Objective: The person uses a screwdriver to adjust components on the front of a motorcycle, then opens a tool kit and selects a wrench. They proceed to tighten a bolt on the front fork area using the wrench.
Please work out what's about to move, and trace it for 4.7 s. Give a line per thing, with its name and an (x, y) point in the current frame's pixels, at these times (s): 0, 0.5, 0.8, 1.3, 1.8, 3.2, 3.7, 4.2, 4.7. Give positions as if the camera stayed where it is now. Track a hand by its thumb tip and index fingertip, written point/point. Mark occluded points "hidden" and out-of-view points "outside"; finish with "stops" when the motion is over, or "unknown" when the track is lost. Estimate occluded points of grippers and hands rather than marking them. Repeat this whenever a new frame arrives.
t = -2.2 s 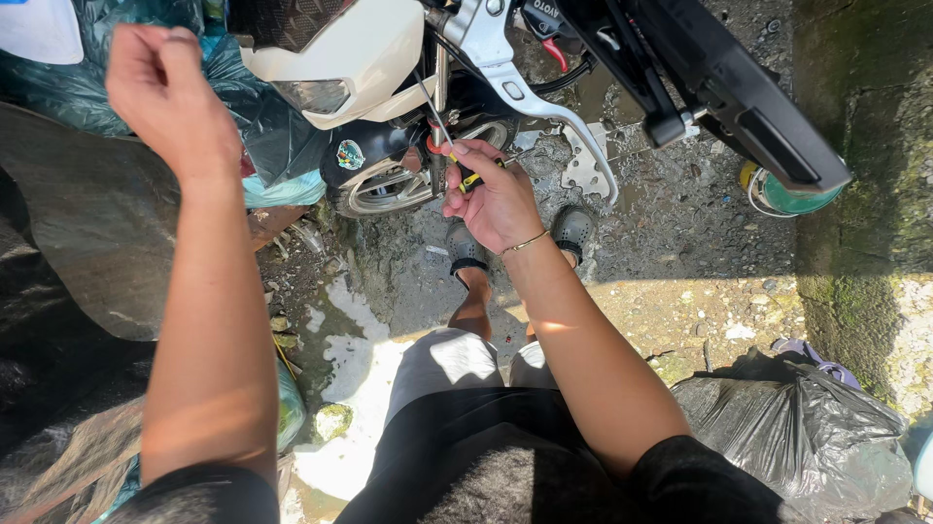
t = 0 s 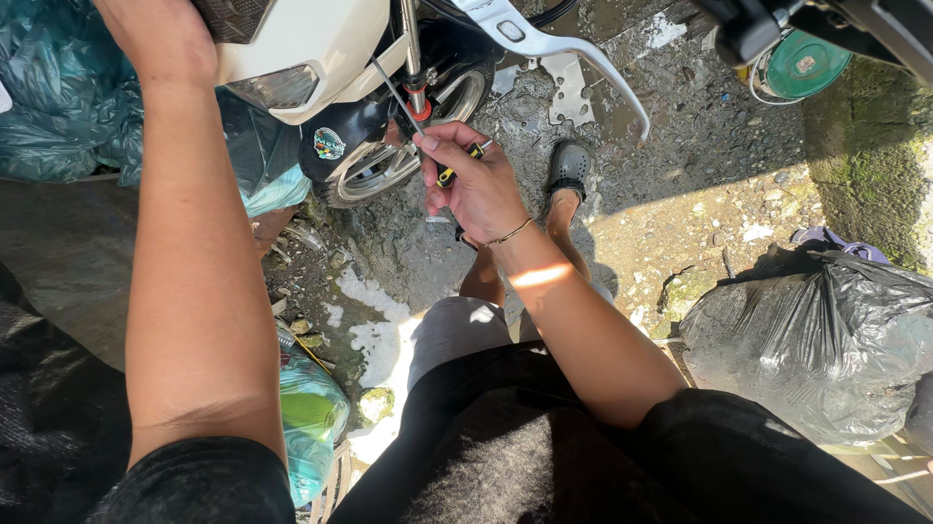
yellow and black T-handle hex driver: (432, 148) (432, 143) (436, 140) (439, 136) (436, 131) (436, 130) (446, 139) (471, 130) (454, 123)
right hand: (431, 139)/(422, 141) (433, 135)/(427, 138) (432, 132)/(427, 136) (446, 126)/(432, 129) (431, 127)/(412, 128) (451, 165)/(443, 93) (489, 149)/(484, 166) (480, 169)/(495, 152) (479, 171)/(496, 158)

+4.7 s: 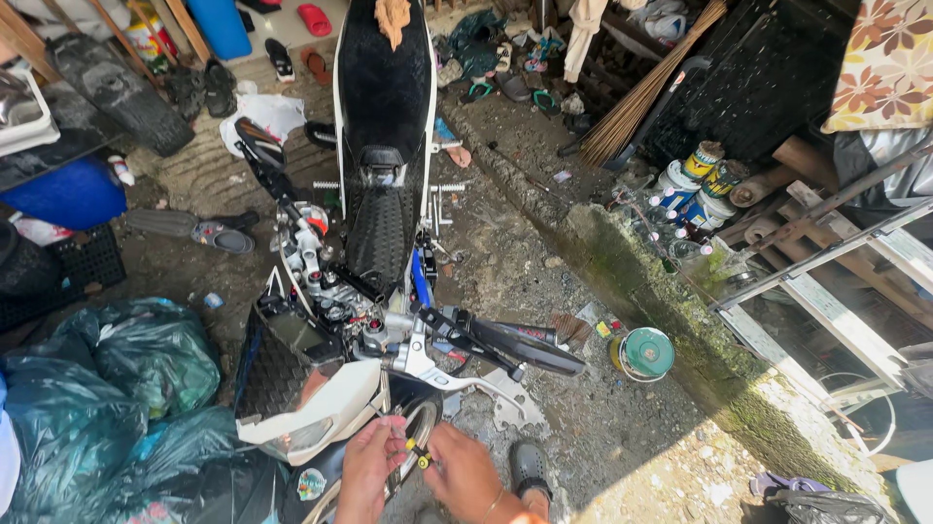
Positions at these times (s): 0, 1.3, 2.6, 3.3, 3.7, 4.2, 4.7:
left hand: (391, 425)/(404, 429) (398, 422)/(411, 427) (387, 430)/(402, 428) (382, 425)/(400, 422) (385, 426)/(400, 422) (392, 420)/(403, 412) (411, 423)/(418, 426)
right hand: (429, 471)/(439, 458) (435, 478)/(422, 476) (409, 495)/(410, 459) (430, 484)/(399, 461) (419, 499)/(425, 457) (444, 457)/(427, 451) (446, 475)/(419, 439)

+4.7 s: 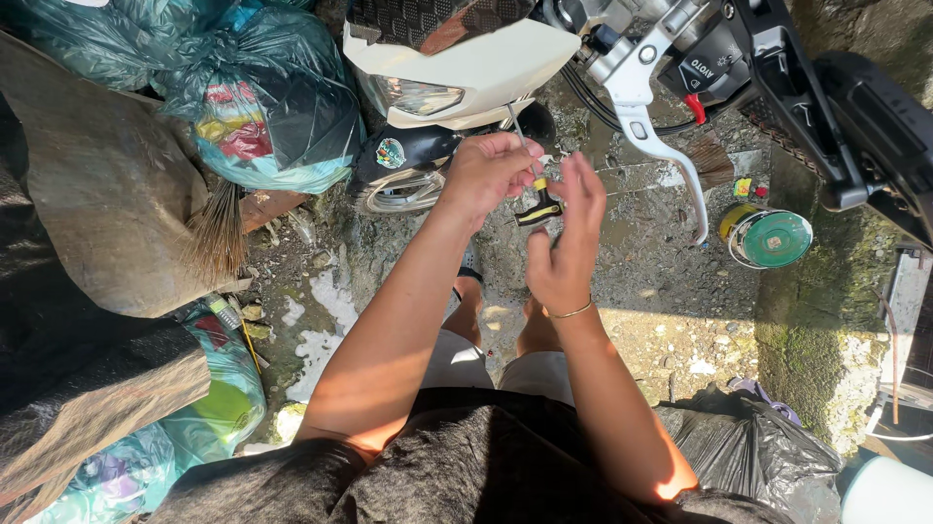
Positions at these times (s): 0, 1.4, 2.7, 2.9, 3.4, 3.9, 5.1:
left hand: (533, 151)/(536, 159) (542, 164)/(537, 180) (538, 173)/(525, 193) (544, 179)/(533, 194) (537, 174)/(547, 166) (545, 182)/(534, 204) (540, 185)/(542, 198)
right hand: (549, 230)/(547, 177) (537, 219)/(557, 191) (525, 201)/(551, 205) (521, 214)/(553, 206) (534, 213)/(553, 208) (565, 220)/(558, 214) (574, 218)/(540, 215)

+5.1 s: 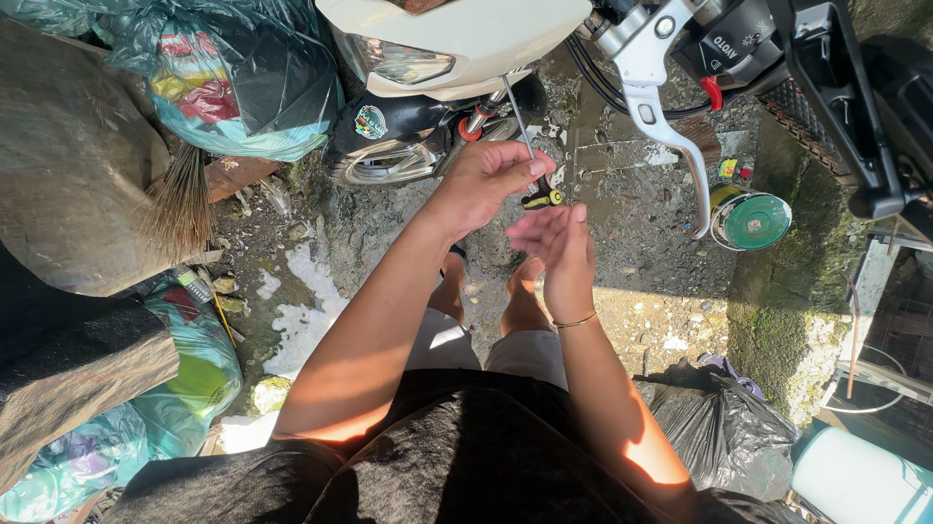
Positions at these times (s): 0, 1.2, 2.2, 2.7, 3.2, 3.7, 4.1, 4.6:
left hand: (542, 164)/(542, 178) (530, 149)/(538, 166) (537, 168)/(549, 160) (541, 142)/(537, 169) (538, 150)/(538, 167) (548, 141)/(541, 165) (540, 149)/(547, 164) (547, 159)/(548, 164)
right hand: (577, 201)/(539, 196) (572, 188)/(493, 233) (562, 188)/(512, 219) (549, 202)/(547, 153) (532, 208)/(521, 194) (567, 201)/(582, 144) (588, 187)/(524, 226) (530, 211)/(550, 214)

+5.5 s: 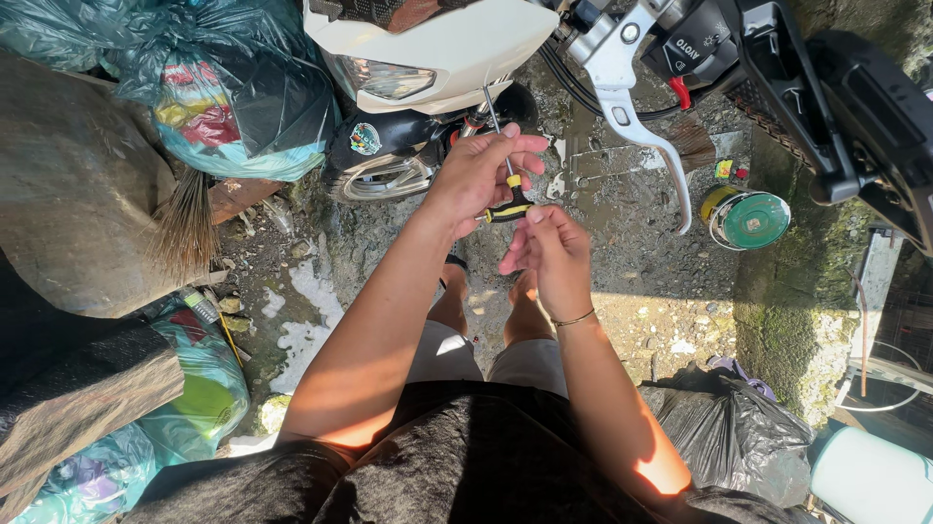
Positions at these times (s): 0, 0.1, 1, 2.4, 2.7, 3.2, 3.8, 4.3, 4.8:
yellow and black T-handle hex driver: (510, 173) (507, 173) (499, 162) (530, 166) (513, 167) (521, 165) (520, 177) (531, 176) (532, 186)
left hand: (514, 128)/(542, 149) (511, 126)/(543, 146) (502, 128)/(521, 132) (518, 137)/(521, 157) (503, 134)/(519, 147) (505, 129)/(524, 142) (511, 157)/(518, 166) (528, 162)/(536, 164) (528, 166)/(534, 176)
right hand: (533, 210)/(519, 218) (520, 217)/(521, 211) (515, 204)/(504, 211) (558, 213)/(570, 179) (553, 191)/(553, 219) (538, 198)/(526, 205) (565, 194)/(570, 183) (543, 215)/(547, 228) (569, 224)/(583, 204)

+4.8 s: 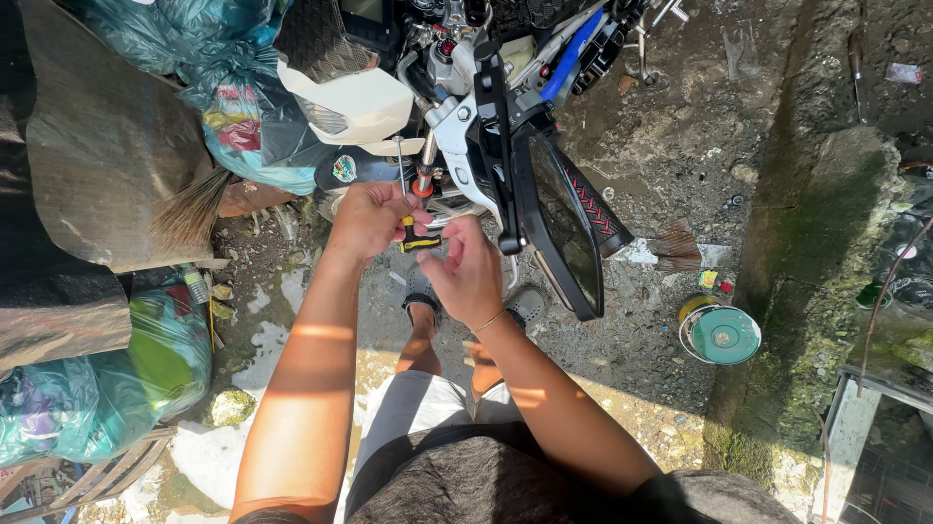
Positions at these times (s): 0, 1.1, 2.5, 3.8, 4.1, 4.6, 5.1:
yellow and black T-handle hex driver: (407, 214) (389, 239) (306, 104) (290, 125) (307, 56) (348, 30) (339, 109)
motorcycle handlebar and front assembly with white headlight cowl: (413, 76) (413, 76) (413, 76) (413, 76) (413, 76) (495, 35) (498, 66)
left hand: (415, 198)/(419, 209) (395, 228)/(408, 235) (320, 115)/(332, 124) (314, 129)/(327, 137) (317, 53)/(326, 59) (368, 29)/(368, 65) (355, 99)/(370, 135)
right hand: (425, 255)/(447, 242) (386, 134)/(403, 134) (450, 21)/outside outside (706, 192)/(701, 157) (745, 186)/(734, 194) (803, 71)/(779, 106)

